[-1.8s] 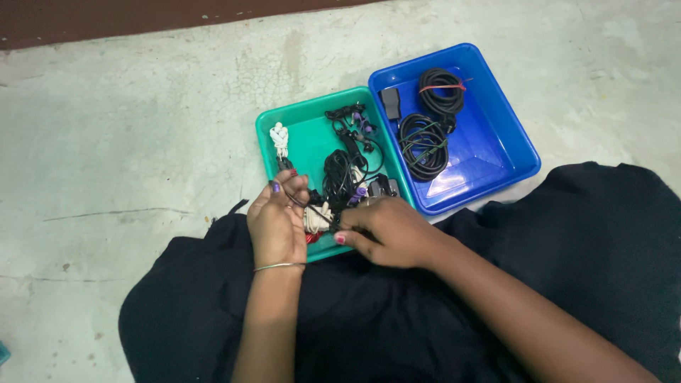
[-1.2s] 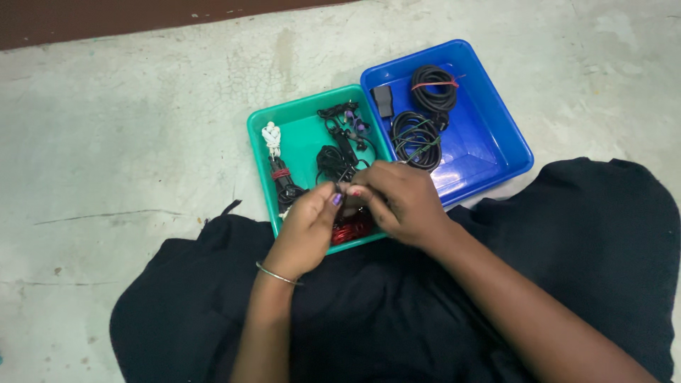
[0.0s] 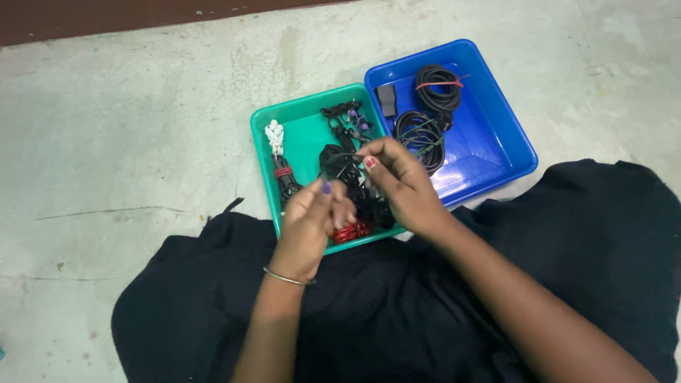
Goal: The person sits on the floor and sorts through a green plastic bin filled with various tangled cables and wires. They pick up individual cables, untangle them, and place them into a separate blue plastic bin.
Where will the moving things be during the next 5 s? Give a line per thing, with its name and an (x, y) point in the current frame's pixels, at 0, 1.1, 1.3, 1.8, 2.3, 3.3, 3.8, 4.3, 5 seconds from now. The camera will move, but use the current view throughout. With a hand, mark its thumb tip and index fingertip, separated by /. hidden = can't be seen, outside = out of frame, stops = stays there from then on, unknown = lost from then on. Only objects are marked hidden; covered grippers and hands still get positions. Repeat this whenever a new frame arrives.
long thin black cable: (337, 166) (332, 178) (329, 180) (337, 176) (344, 177) (329, 180) (326, 185) (337, 176) (345, 174)
left hand: (327, 185)/(343, 199) (287, 173)/(298, 159) (262, 168)/(274, 156) (329, 186)/(342, 186) (357, 194)/(372, 212) (281, 168)/(289, 181) (278, 172)/(299, 152) (319, 175)/(325, 168) (333, 190)/(325, 192)
right hand: (365, 161)/(358, 156) (330, 238)/(340, 231) (332, 250)/(333, 242) (362, 180)/(366, 177) (373, 164)/(375, 159) (346, 202)/(340, 194) (333, 218)/(337, 220) (344, 225)/(347, 218) (372, 189)/(377, 163)

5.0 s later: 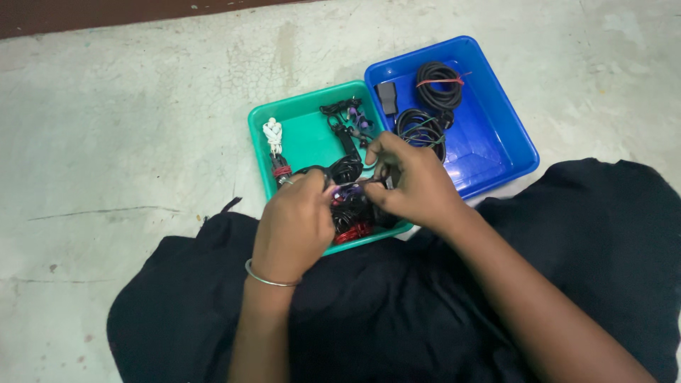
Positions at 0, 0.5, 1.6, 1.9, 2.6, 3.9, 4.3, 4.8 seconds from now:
long thin black cable: (340, 173) (333, 170) (320, 186) (319, 188) (320, 187) (307, 188) (341, 186) (337, 190)
left hand: (329, 190)/(320, 192) (283, 177)/(283, 187) (257, 167)/(269, 183) (257, 166)/(272, 178) (261, 155)/(279, 159) (229, 164)/(252, 157) (350, 198)/(332, 205) (294, 188)/(306, 216)
right hand: (368, 189)/(373, 163) (363, 177)/(378, 173) (323, 222)/(329, 230) (320, 228)/(325, 232) (351, 228)/(345, 215) (323, 236)/(329, 232) (355, 192)/(349, 175) (339, 211)/(333, 172)

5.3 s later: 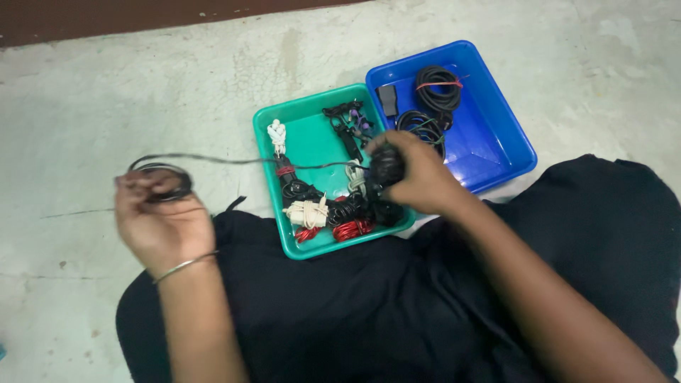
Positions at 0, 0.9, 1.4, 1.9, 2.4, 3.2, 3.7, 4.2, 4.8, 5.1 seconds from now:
long thin black cable: (309, 167) (453, 119) (382, 157) (357, 190) (359, 170) (363, 176) (344, 175) (343, 173) (322, 182) (356, 153)
left hand: (122, 177)/(127, 183) (48, 247)/(51, 233) (309, 159)/(324, 179) (350, 176)/(372, 192) (331, 169)/(342, 196) (346, 172)/(361, 198) (298, 161)/(317, 187) (317, 164)/(330, 188) (304, 163)/(323, 178) (309, 163)/(318, 186)
right hand: (387, 194)/(374, 151) (661, 79)/(679, 46) (444, 122)/(458, 74) (375, 161)/(374, 156) (358, 179)/(344, 166) (363, 179)/(358, 174) (353, 206)/(338, 161) (358, 203)/(346, 164) (408, 145)/(403, 147) (482, 78)/(481, 94)

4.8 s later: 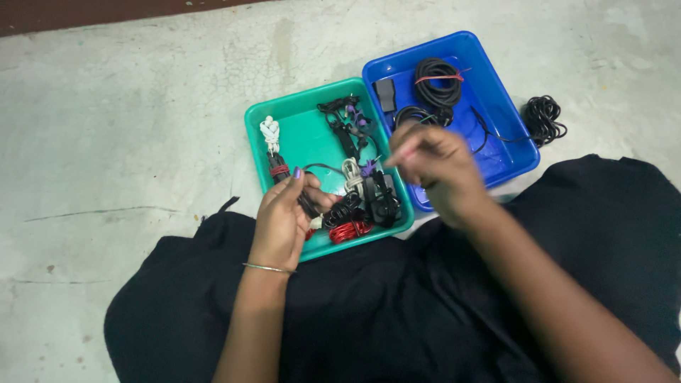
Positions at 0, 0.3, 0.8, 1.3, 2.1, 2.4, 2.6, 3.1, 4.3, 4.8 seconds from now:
long thin black cable: (315, 191) (350, 160) (336, 189) (337, 183) (340, 198) (362, 195) (365, 203) (344, 185) (302, 191) (297, 192)
blue plastic bin: (450, 119) (450, 119) (450, 119) (450, 119) (450, 119) (450, 119) (450, 119) (450, 119) (448, 107) (449, 103)
left hand: (296, 171)/(316, 185) (301, 171)/(311, 194) (304, 169)/(315, 195) (304, 168)/(322, 187) (327, 179)/(327, 182) (365, 208)/(351, 218) (370, 219)/(358, 231) (282, 172)/(300, 194) (276, 167)/(286, 163) (279, 170)/(290, 166)
right hand: (404, 154)/(399, 157) (482, 83)/(481, 100) (333, 240)/(330, 163) (330, 227)/(343, 177) (353, 215)/(358, 204) (379, 202)/(380, 186) (418, 169)/(418, 152) (425, 176)/(406, 173) (411, 213)/(403, 201) (384, 251)/(372, 186)

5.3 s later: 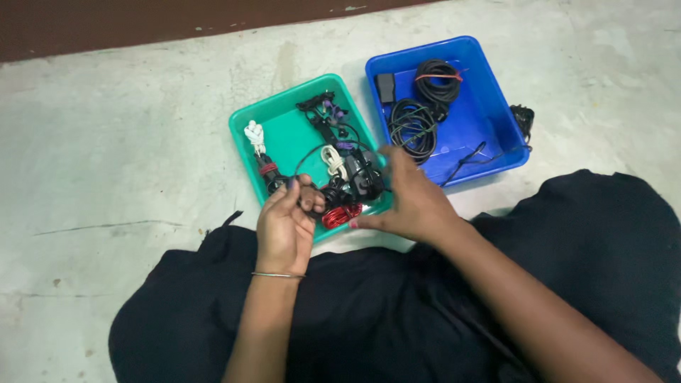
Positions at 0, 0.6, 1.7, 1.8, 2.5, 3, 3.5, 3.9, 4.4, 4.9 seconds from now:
long thin black cable: (306, 189) (350, 200) (385, 219) (393, 232) (363, 201) (367, 187) (332, 191) (347, 191) (336, 130) (359, 197)
green plastic bin: (312, 159) (308, 160) (308, 160) (307, 162) (290, 135) (296, 133) stops
blue plastic bin: (447, 114) (447, 114) (443, 113) (442, 112) (425, 104) stops
left hand: (293, 178)/(309, 181) (345, 201)/(360, 216) (373, 233)/(354, 236) (388, 249)/(367, 251) (338, 214)/(323, 219) (348, 210)/(354, 228) (273, 182)/(291, 204) (135, 199)/(144, 202) (186, 183)/(196, 187) (326, 183)/(345, 209)
right hand: (354, 222)/(379, 146) (366, 191)/(354, 183) (435, 191)/(437, 174) (436, 200)/(439, 173) (402, 199)/(400, 173) (377, 210)/(368, 155) (383, 208)/(396, 200) (407, 206)/(407, 203) (473, 169)/(478, 123) (376, 190)/(358, 173)

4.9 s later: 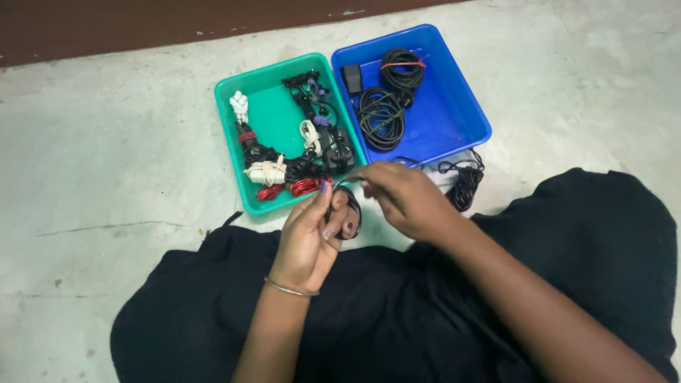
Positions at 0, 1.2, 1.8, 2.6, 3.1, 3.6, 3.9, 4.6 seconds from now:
long thin black cable: (349, 196) (352, 204) (323, 185) (328, 228) (361, 203) (332, 223) (349, 215) (376, 220)
left hand: (318, 181)/(335, 206) (362, 217)/(360, 219) (279, 185)/(291, 203) (305, 180)/(310, 180) (351, 206)/(369, 224) (326, 189)/(336, 180) (347, 210)/(345, 203) (364, 232)/(349, 230)
right hand: (366, 189)/(349, 173) (368, 207)/(371, 199) (395, 168)/(397, 175) (345, 251)/(355, 249) (368, 177)/(374, 185) (341, 254)/(355, 250) (366, 244)/(361, 229) (399, 209)/(378, 196)

